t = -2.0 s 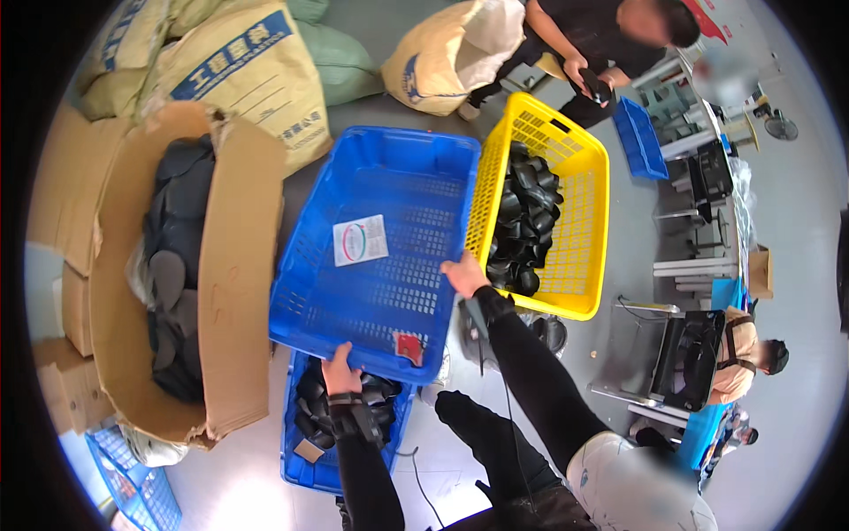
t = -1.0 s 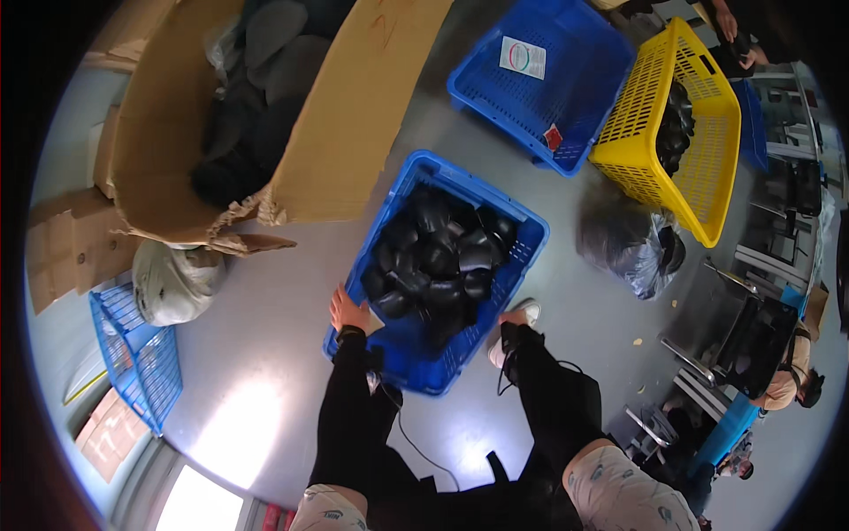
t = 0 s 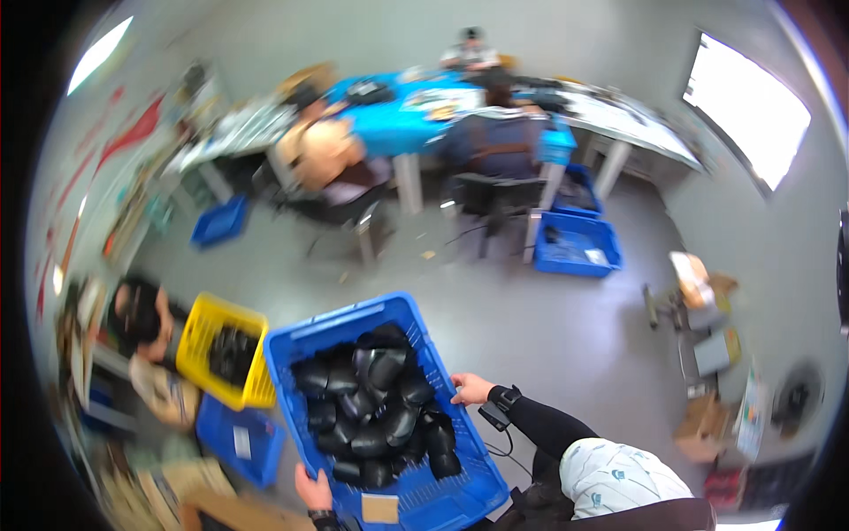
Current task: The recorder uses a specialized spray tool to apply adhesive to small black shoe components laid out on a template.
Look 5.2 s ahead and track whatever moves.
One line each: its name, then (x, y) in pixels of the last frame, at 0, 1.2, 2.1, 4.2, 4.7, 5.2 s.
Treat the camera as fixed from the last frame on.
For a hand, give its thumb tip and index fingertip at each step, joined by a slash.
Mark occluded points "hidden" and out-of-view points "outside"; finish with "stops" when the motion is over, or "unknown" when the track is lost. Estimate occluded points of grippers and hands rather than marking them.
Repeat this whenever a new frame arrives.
blue crate of black shoe parts: (381, 414) (684, 149) (623, 109) (608, 110) stops
black curved shoe toe cap: hidden hidden hidden (674, 96) (679, 97) (679, 118)
left hand: (328, 469)/(315, 465) (641, 148)/(637, 145) (593, 107)/(590, 104) (674, 98)/(675, 96) (677, 99)/(678, 96) (673, 119)/(673, 122)
right hand: (457, 399)/(454, 388) (703, 168)/(706, 174) (637, 115)/(639, 120) (678, 103)/(674, 102) (682, 105)/(679, 104) (681, 124)/(678, 123)

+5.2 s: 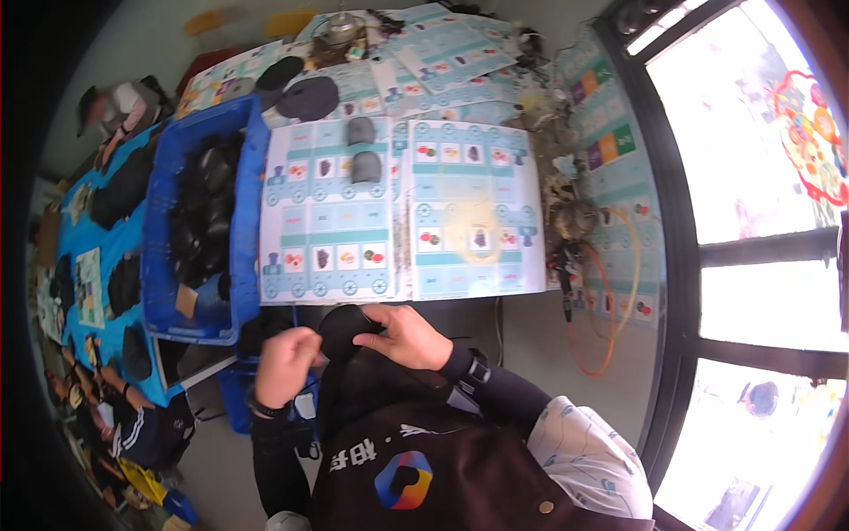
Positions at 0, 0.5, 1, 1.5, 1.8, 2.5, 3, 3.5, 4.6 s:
black curved shoe toe cap: (348, 329) (471, 288) (474, 243) (482, 242) stops
black curved shoe toe cap: hidden hidden hidden hidden hidden (172, 283) (197, 328) (302, 296) (335, 262)
left hand: (314, 339)/(317, 347) (112, 376)/(154, 398) (333, 384)/(340, 393) (341, 351)/(344, 357) (229, 278)/(218, 279) (192, 312)/(184, 304) (204, 351)/(192, 345) (296, 293)/(297, 296) (339, 407)/(344, 406)
right hand: (360, 345)/(363, 322) (483, 293)/(489, 293) (481, 238)/(487, 245) (495, 239)/(504, 237) (518, 260)/(516, 259) (375, 271)/(373, 268) (232, 318)/(238, 314) (398, 276)/(422, 291) (560, 280)/(566, 271)

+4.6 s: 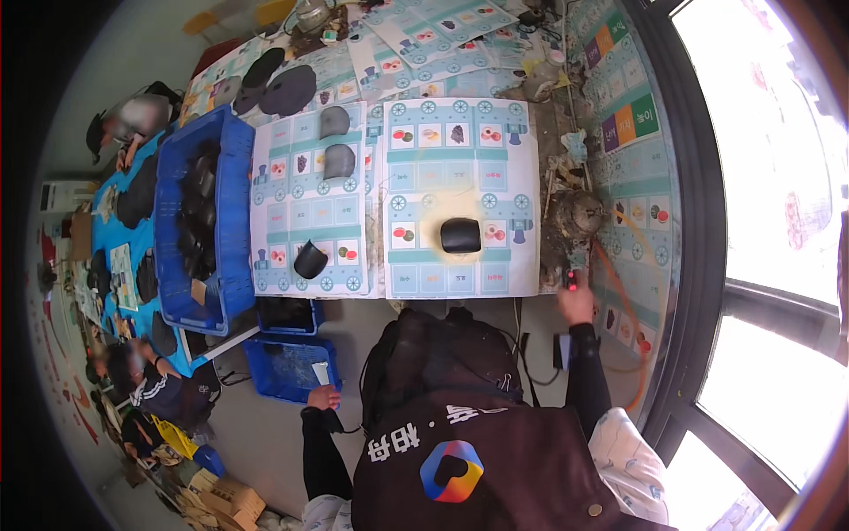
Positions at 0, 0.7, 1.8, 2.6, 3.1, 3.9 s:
black spray gun with red knob: (570, 272) (494, 265) (484, 218) (463, 216) (478, 218) (474, 257)
left hand: (333, 388)/(338, 387) (292, 341)/(296, 340) (313, 345)/(317, 346) (312, 341)/(316, 341) (313, 348)/(318, 346) (315, 358)/(319, 357)
right hand: (557, 286)/(569, 274) (490, 286)/(494, 282) (492, 249)/(490, 248) (479, 245)/(476, 243) (484, 243)/(483, 244) (481, 275)/(480, 269)

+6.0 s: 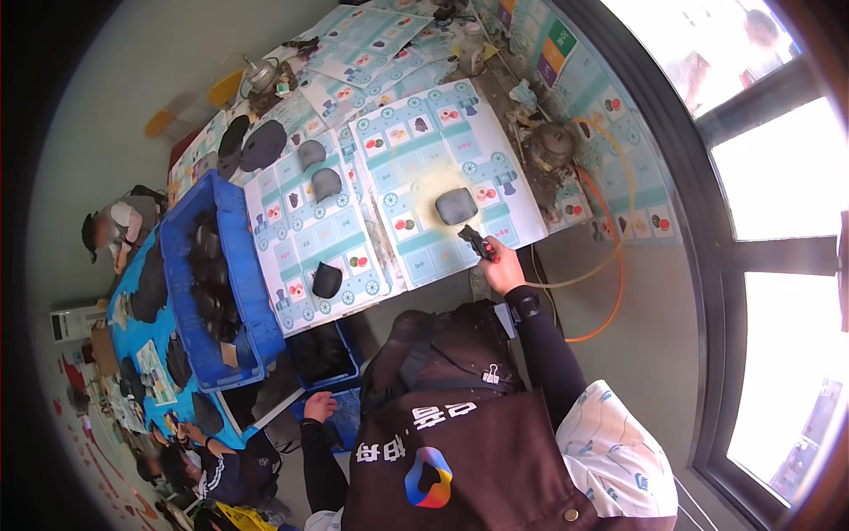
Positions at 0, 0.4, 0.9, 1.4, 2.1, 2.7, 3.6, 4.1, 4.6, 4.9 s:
black curved shoe toe cap: (456, 206) (456, 206) (456, 206) (456, 206) (457, 200) (445, 216) (425, 197) (282, 176) stops
black spray gun with red knob: (476, 243) (470, 228) (492, 195) (500, 203) (571, 202) (569, 211) stops
left hand: (326, 392)/(331, 391) (339, 395)/(343, 394) (358, 389)/(361, 388) (369, 305)/(369, 302) (478, 202)/(423, 206) (456, 206)/(441, 210) (420, 214)/(410, 190) (286, 195)/(269, 156) (288, 200)/(264, 163) (337, 221)/(316, 198)
right hand: (489, 257)/(489, 246) (480, 246)/(479, 234) (495, 212)/(492, 204) (509, 219)/(504, 216) (567, 220)/(584, 196) (537, 244)/(534, 223) (539, 226)/(551, 222) (538, 219)/(539, 198) (532, 209)/(535, 189) (475, 210)/(495, 170)

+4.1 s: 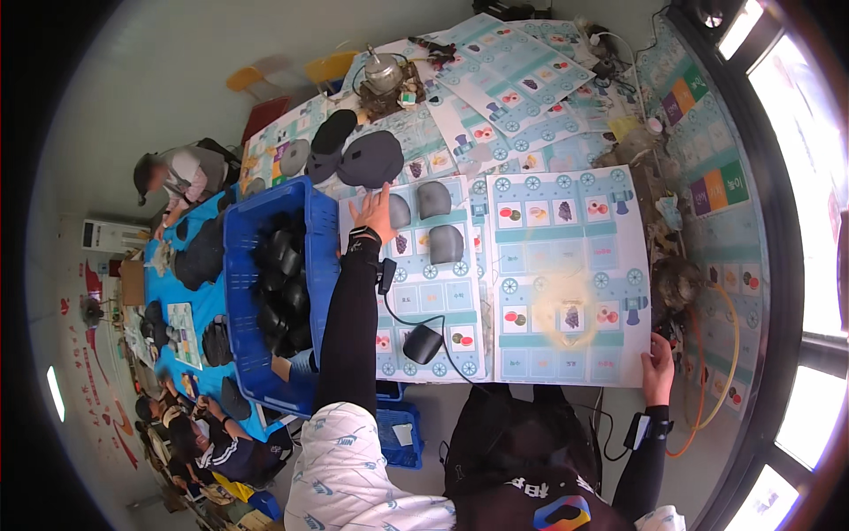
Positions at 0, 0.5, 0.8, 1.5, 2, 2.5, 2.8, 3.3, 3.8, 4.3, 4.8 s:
printed sheet with yellow glue stain: (568, 275) (568, 275) (568, 275) (480, 245) (491, 243) (553, 252) (555, 277) (555, 267) (560, 269) stops
left hand: (395, 233)/(385, 183) (395, 238)/(375, 186) (476, 330)/(459, 298) (457, 380)/(445, 391) (444, 375)/(432, 393) (571, 389)/(564, 391) (614, 383)/(607, 381) (499, 358)/(485, 353) (507, 352)/(499, 346) (510, 352)/(502, 345) (505, 361)/(497, 355)
right hand: (645, 356)/(653, 334) (650, 357)/(659, 336) (619, 376)/(647, 335) (579, 452)/(584, 434) (575, 437)/(578, 428) (655, 388)/(631, 376) (648, 350)/(638, 342) (632, 336)/(636, 334) (628, 340)/(639, 338) (622, 332)/(626, 341) (621, 248)/(629, 256)

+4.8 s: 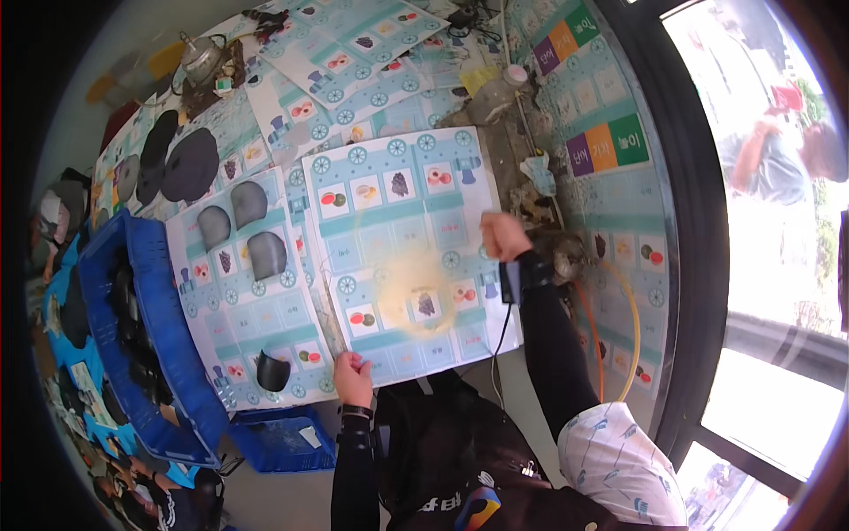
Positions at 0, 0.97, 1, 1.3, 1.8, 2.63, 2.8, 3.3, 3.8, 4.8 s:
black curved shoe toe cap: (273, 370) (273, 370) (273, 370) (273, 370) (274, 362) (426, 306) stops
black spray gun with red knob: (553, 315) (553, 315) (553, 315) (553, 315) (553, 315) (557, 303) (570, 321) (467, 341) (471, 345) (470, 304)
left hand: (368, 362)/(357, 358) (328, 169)/(326, 184) (329, 171)/(326, 186) (370, 350)/(371, 367) (260, 373)/(263, 383) (404, 305)/(393, 303) (376, 323)/(371, 321) (281, 418)/(286, 417) (275, 400)/(281, 398) (306, 433)/(311, 433)
right hand: (481, 218)/(492, 227) (538, 325)/(555, 342) (536, 331)/(552, 347) (482, 324)/(485, 334) (544, 344)/(546, 340) (548, 321)/(565, 299) (554, 335)/(559, 320) (467, 358)/(465, 349) (469, 359)/(469, 352) (476, 324)/(474, 334)

